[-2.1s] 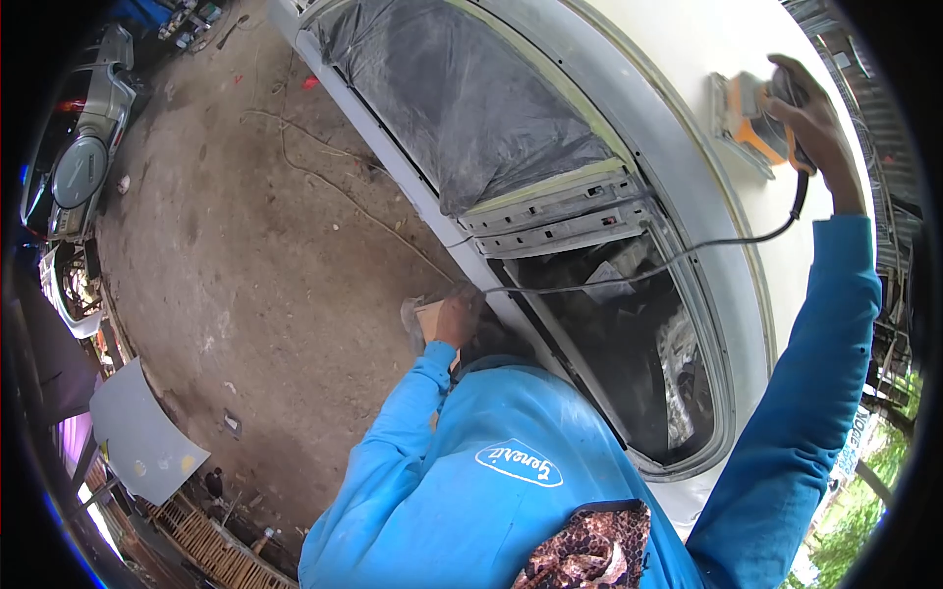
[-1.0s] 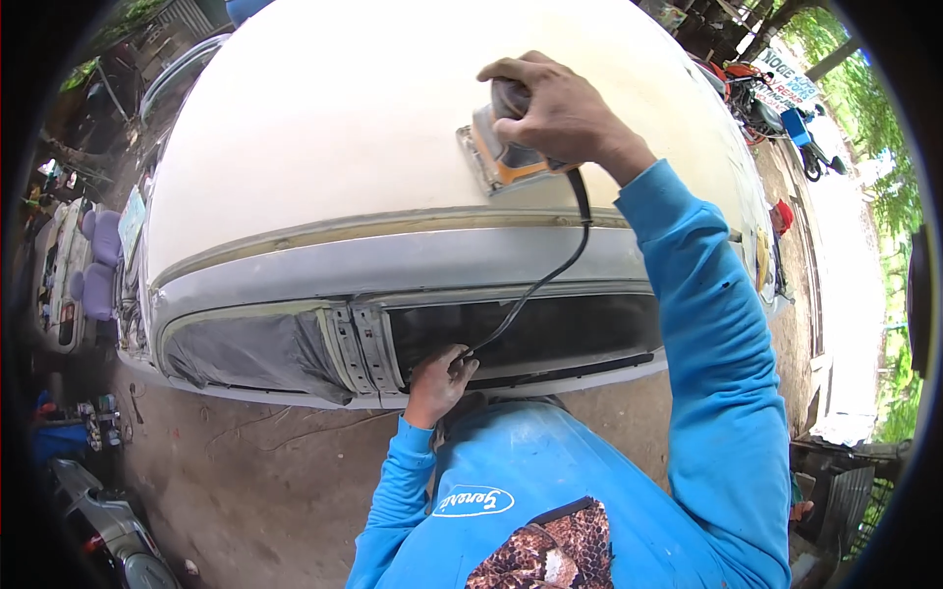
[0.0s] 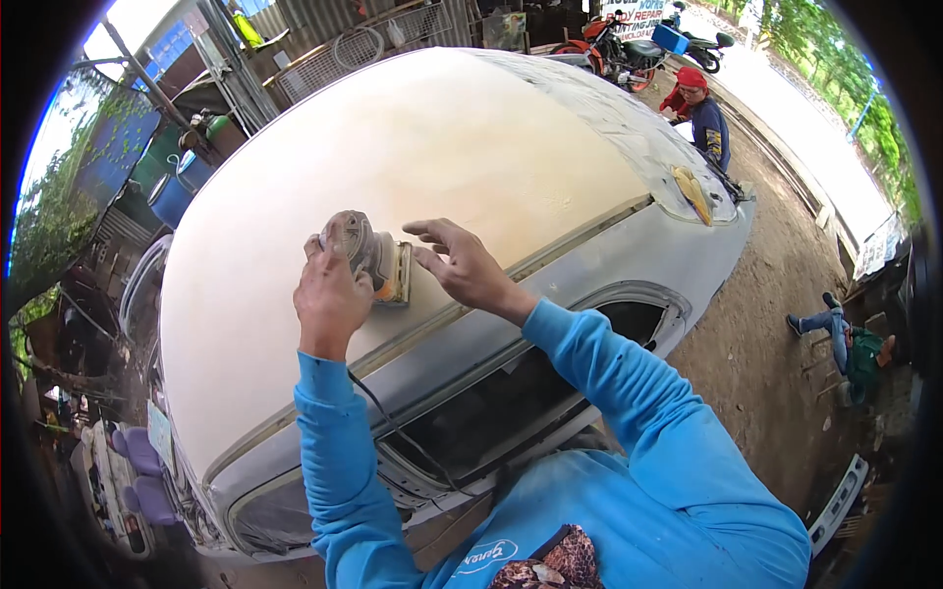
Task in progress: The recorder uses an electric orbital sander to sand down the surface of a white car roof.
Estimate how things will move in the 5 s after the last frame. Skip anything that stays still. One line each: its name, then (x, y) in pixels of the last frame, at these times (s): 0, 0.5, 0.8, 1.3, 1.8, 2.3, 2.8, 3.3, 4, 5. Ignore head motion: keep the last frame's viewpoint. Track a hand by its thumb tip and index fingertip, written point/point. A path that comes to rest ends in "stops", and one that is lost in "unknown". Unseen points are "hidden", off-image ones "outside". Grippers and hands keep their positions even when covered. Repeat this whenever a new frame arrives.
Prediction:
orange and grey corded electric sander: (368, 262) (295, 230) (322, 248) (314, 184) (254, 265) (337, 202) (327, 185) (350, 215) (334, 219) (315, 204)
left hand: (365, 272)/(342, 214) (291, 208)/(275, 178) (309, 231)/(292, 207) (312, 162)/(287, 150) (248, 242)/(224, 234) (332, 182)/(309, 164) (325, 166)/(302, 149) (342, 199)/(322, 174) (325, 205)/(307, 179) (308, 187)/(288, 168)
right hand: (417, 246)/(404, 229) (448, 226)/(442, 209) (420, 185)/(411, 168) (408, 253)/(397, 242) (409, 255)/(397, 245) (410, 266)/(401, 256) (413, 261)/(405, 252) (413, 266)/(406, 257) (416, 258)/(405, 246) (415, 252)/(412, 248)

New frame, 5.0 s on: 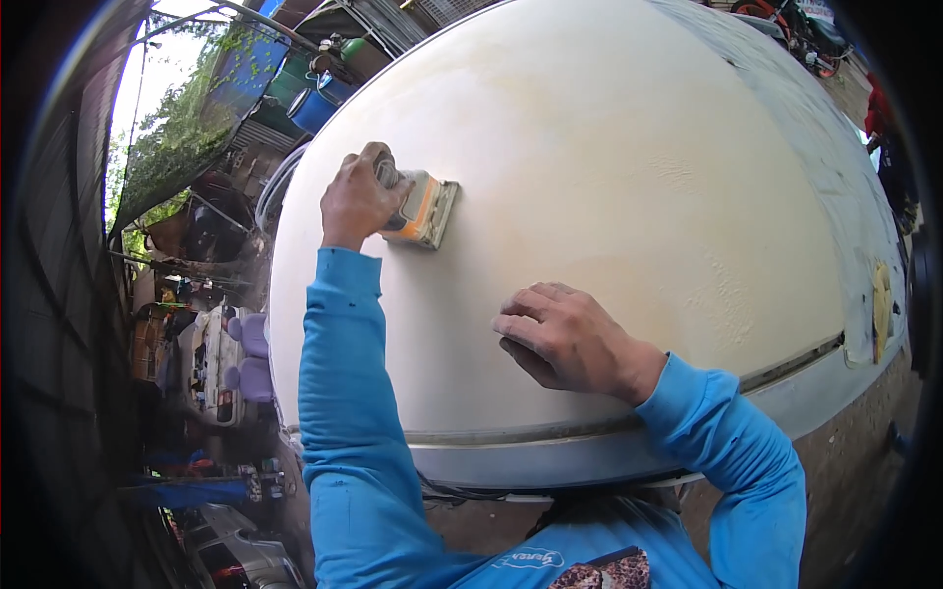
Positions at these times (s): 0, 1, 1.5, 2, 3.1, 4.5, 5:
orange and grey corded electric sander: (414, 205) (396, 176) (428, 344) (366, 196) (362, 194) (351, 278) (345, 307)
left hand: (403, 184)/(378, 157) (392, 155)/(367, 134) (413, 342)/(391, 298) (360, 175)/(335, 157) (354, 174)/(331, 157) (337, 262)/(315, 238) (330, 293)/(308, 269)

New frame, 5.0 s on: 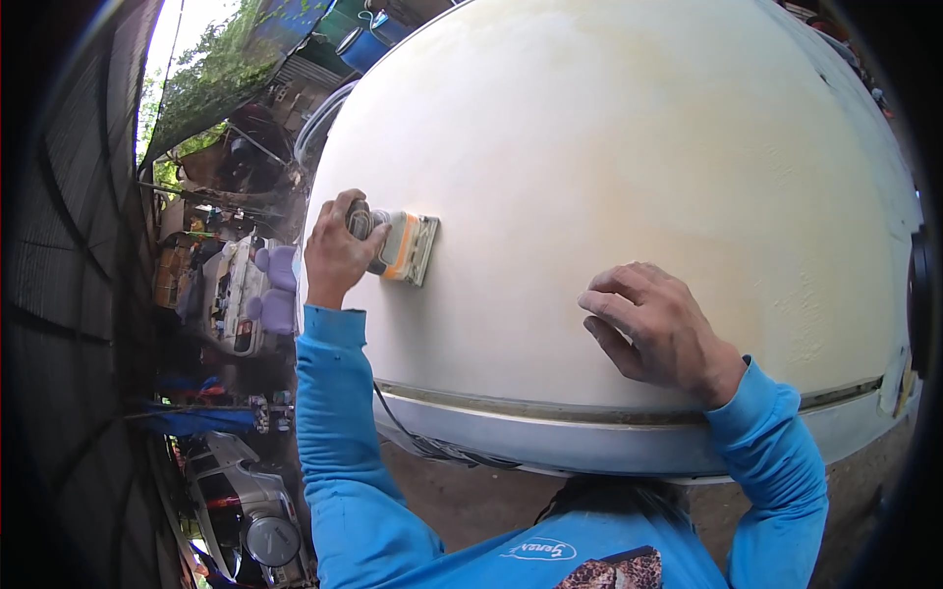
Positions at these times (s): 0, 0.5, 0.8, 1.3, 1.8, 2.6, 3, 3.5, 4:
orange and grey corded electric sander: (396, 243) (388, 185) (391, 195) (386, 190) (388, 195) (378, 180) (383, 175) (414, 227) (354, 194)
left hand: (381, 226)/(359, 197) (376, 167)/(352, 148) (378, 172)/(353, 150) (379, 168)/(352, 149) (376, 177)/(358, 148) (354, 139)/(347, 131) (361, 134)/(361, 142) (387, 176)/(380, 185) (321, 152)/(322, 154)
right hand: (598, 317)/(595, 308) (607, 302)/(599, 289) (603, 248)/(597, 233) (596, 323)/(588, 308) (564, 300)/(573, 297) (571, 307)/(580, 307) (569, 309)/(581, 306) (570, 310)/(579, 307) (566, 318)/(578, 313)

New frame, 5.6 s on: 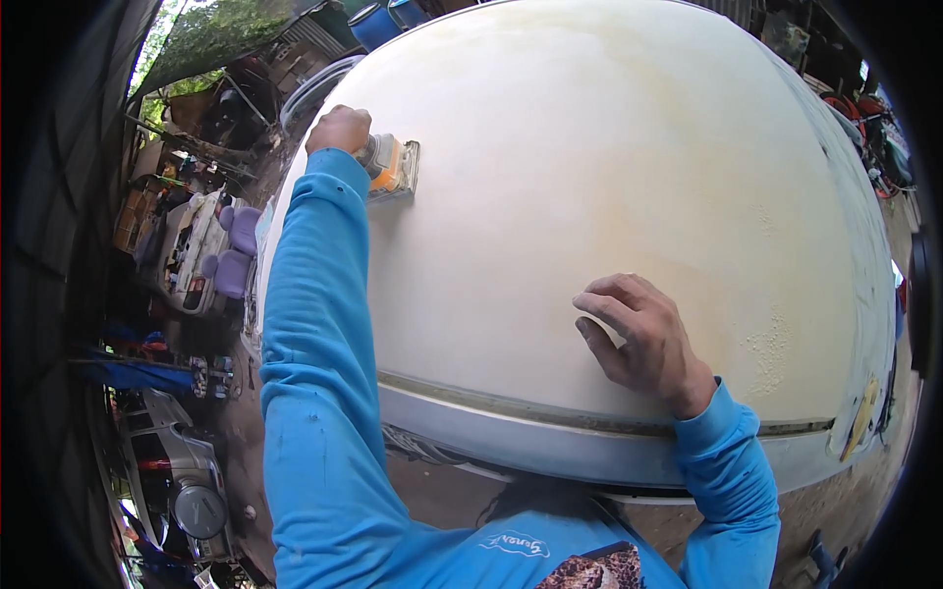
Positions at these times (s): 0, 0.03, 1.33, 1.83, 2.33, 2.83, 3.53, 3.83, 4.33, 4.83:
orange and grey corded electric sander: (387, 163) (390, 163) (409, 152) (398, 179) (419, 152) (463, 182) (414, 174) (430, 154) (425, 148) (422, 139)
left hand: (355, 120)/(346, 119) (356, 120)/(347, 119) (390, 95)/(384, 99) (393, 132)/(392, 129) (402, 93)/(385, 96) (383, 170)/(375, 147) (433, 361)/(414, 330) (345, 295)/(338, 282) (353, 298)/(347, 287) (354, 300)/(346, 287)
right hand: (587, 322)/(584, 306) (589, 322)/(586, 306) (593, 322)/(588, 303) (588, 323)/(582, 305) (592, 322)/(589, 306) (508, 167)/(558, 110) (414, 146)/(407, 112) (432, 127)/(426, 94) (432, 122)/(419, 92) (423, 114)/(413, 85)

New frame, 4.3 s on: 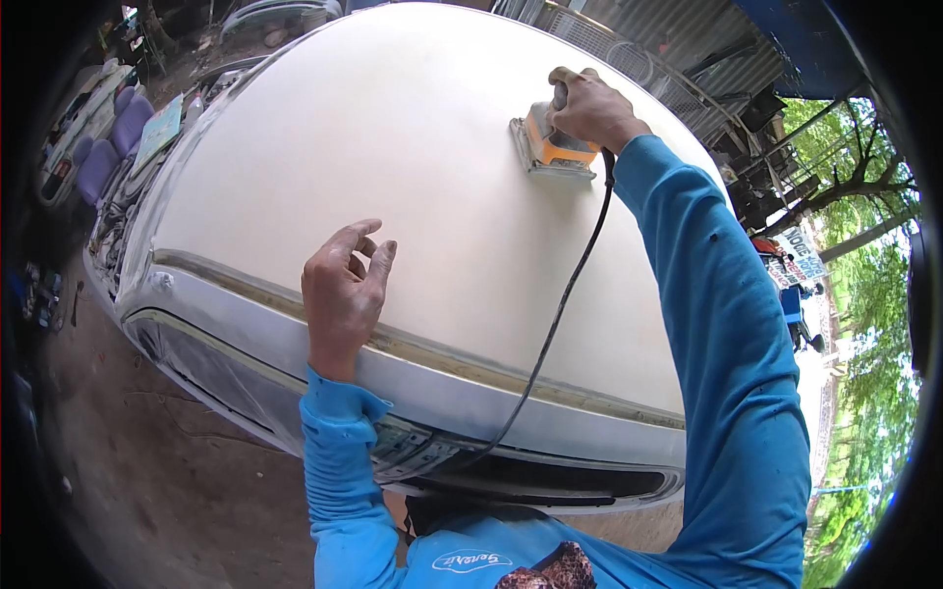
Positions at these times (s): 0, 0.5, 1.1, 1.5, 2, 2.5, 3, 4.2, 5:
orange and grey corded electric sander: (557, 137) (550, 126) (539, 112) (545, 150) (555, 156) (560, 147) (626, 184) (624, 179) (571, 164)
right hand: (564, 120)/(554, 84) (550, 105)/(545, 73) (544, 92)/(535, 58) (559, 134)/(541, 95) (568, 136)/(551, 103) (567, 133)/(555, 102) (631, 167)/(628, 136) (629, 167)/(629, 132) (576, 149)/(565, 109)

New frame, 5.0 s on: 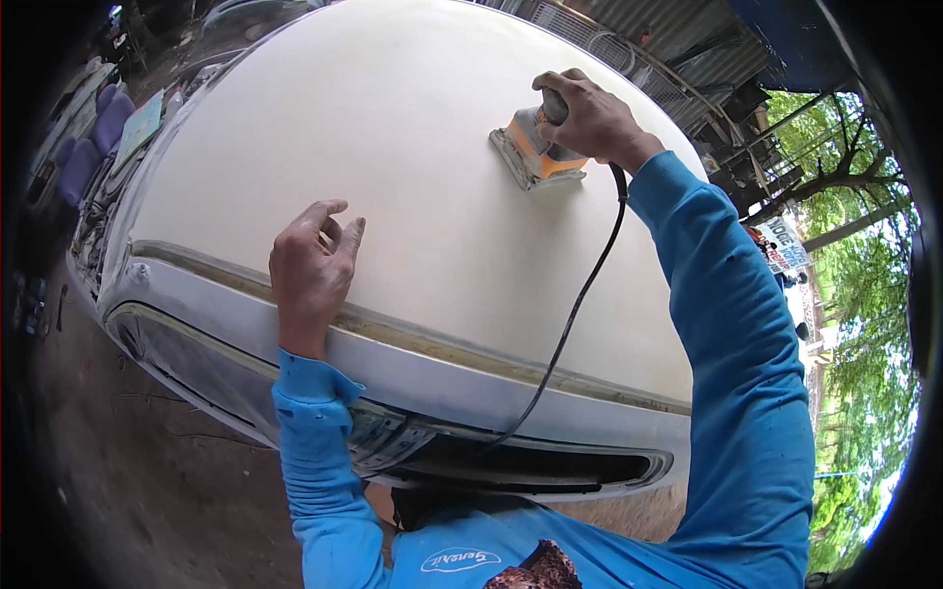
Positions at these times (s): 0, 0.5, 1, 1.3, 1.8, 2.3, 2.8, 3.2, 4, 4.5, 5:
orange and grey corded electric sander: (541, 143) (529, 130) (528, 119) (524, 114) (570, 149) (594, 171) (480, 152) (639, 216) (500, 191) (635, 219) (478, 232)
right hand: (546, 129)/(535, 89) (537, 110)/(524, 75) (529, 99)/(523, 67) (526, 92)/(521, 63) (575, 133)/(574, 98) (603, 157)/(603, 122) (492, 139)/(473, 92) (647, 200)/(652, 165) (517, 178)/(498, 125) (644, 207)/(648, 167) (504, 223)/(478, 159)

